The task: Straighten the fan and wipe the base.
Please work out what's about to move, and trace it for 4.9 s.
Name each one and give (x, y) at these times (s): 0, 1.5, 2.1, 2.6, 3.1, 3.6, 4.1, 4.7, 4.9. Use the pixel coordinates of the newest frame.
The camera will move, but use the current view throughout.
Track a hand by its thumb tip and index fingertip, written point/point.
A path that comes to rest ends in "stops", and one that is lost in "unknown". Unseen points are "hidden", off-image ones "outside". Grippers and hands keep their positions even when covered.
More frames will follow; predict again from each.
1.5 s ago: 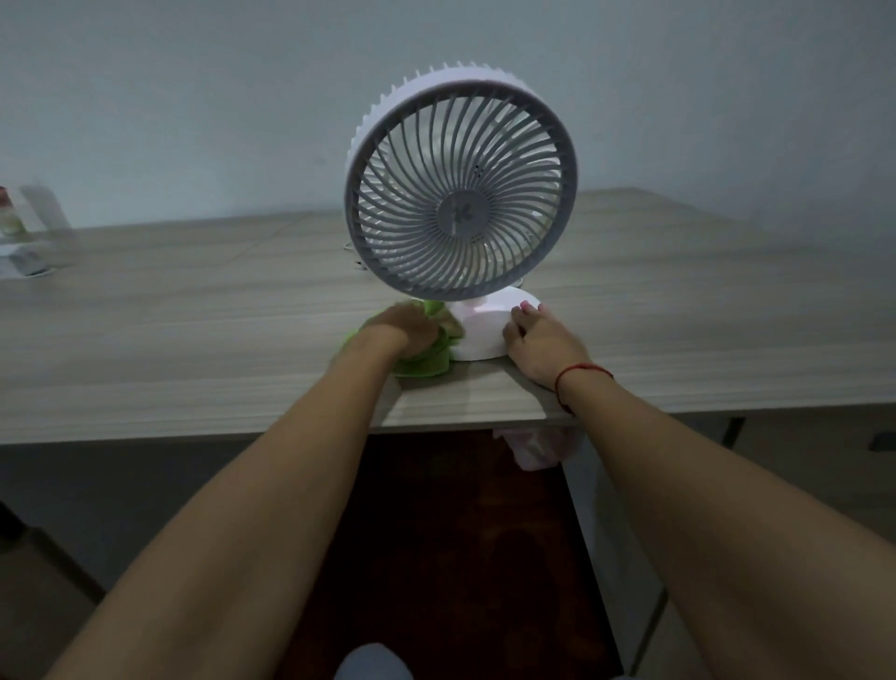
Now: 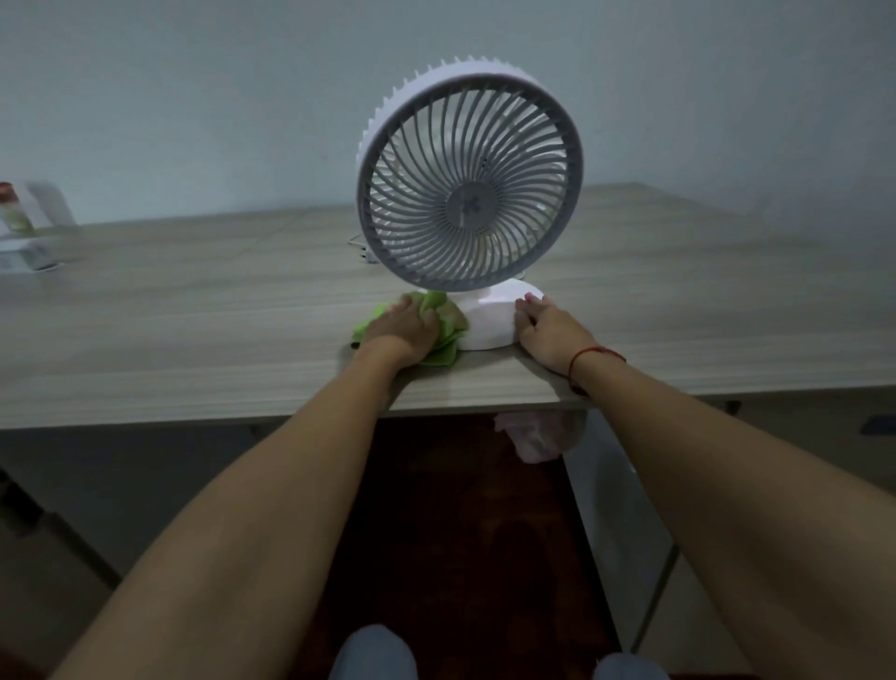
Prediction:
green cleaning cloth: (431, 334) (424, 339) (495, 333) (498, 335) (529, 326) (538, 335) (504, 354) (521, 339) (509, 347)
left hand: (430, 309)/(422, 298) (425, 303)/(422, 289) (470, 309)/(469, 306) (416, 309)/(411, 308) (438, 303)/(434, 302) (437, 305)/(433, 305) (427, 294)/(417, 303) (500, 329)/(467, 328) (467, 323)/(464, 330)
right hand: (518, 313)/(517, 303) (517, 307)/(518, 305) (501, 305)/(504, 310) (447, 318)/(467, 301) (495, 294)/(499, 301) (523, 303)/(527, 290) (496, 309)/(491, 303) (523, 323)/(542, 311) (503, 324)/(526, 332)

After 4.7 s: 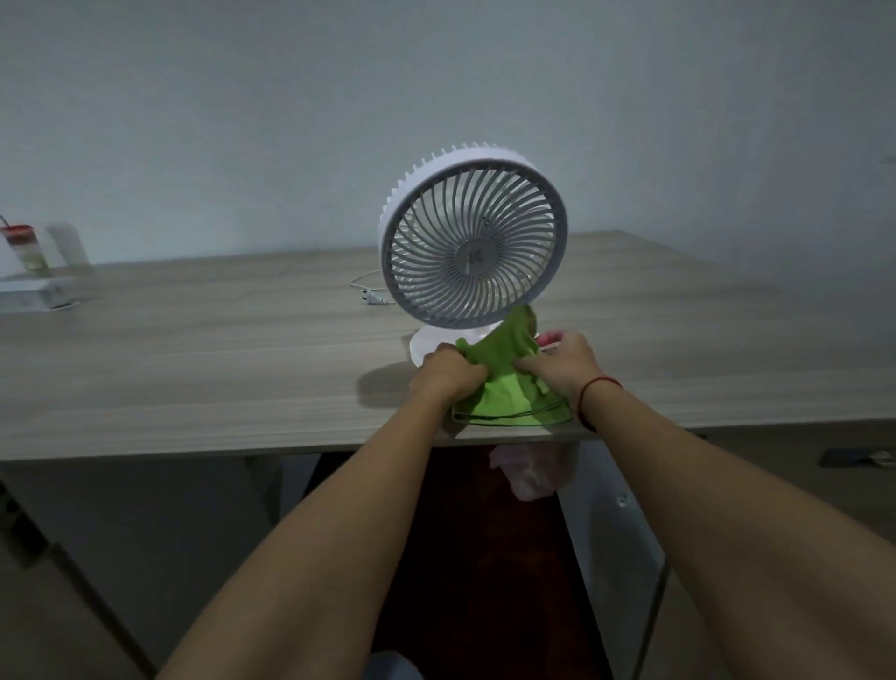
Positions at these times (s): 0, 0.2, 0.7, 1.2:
green cleaning cloth: (508, 377) (496, 384) (312, 379) (279, 397)
left hand: (488, 368)/(460, 366) (458, 363)/(456, 369) (270, 332)/(251, 336) (261, 378)/(251, 368)
right hand: (509, 363)/(526, 352) (491, 363)/(513, 370) (328, 342)/(360, 341) (285, 378)/(297, 383)

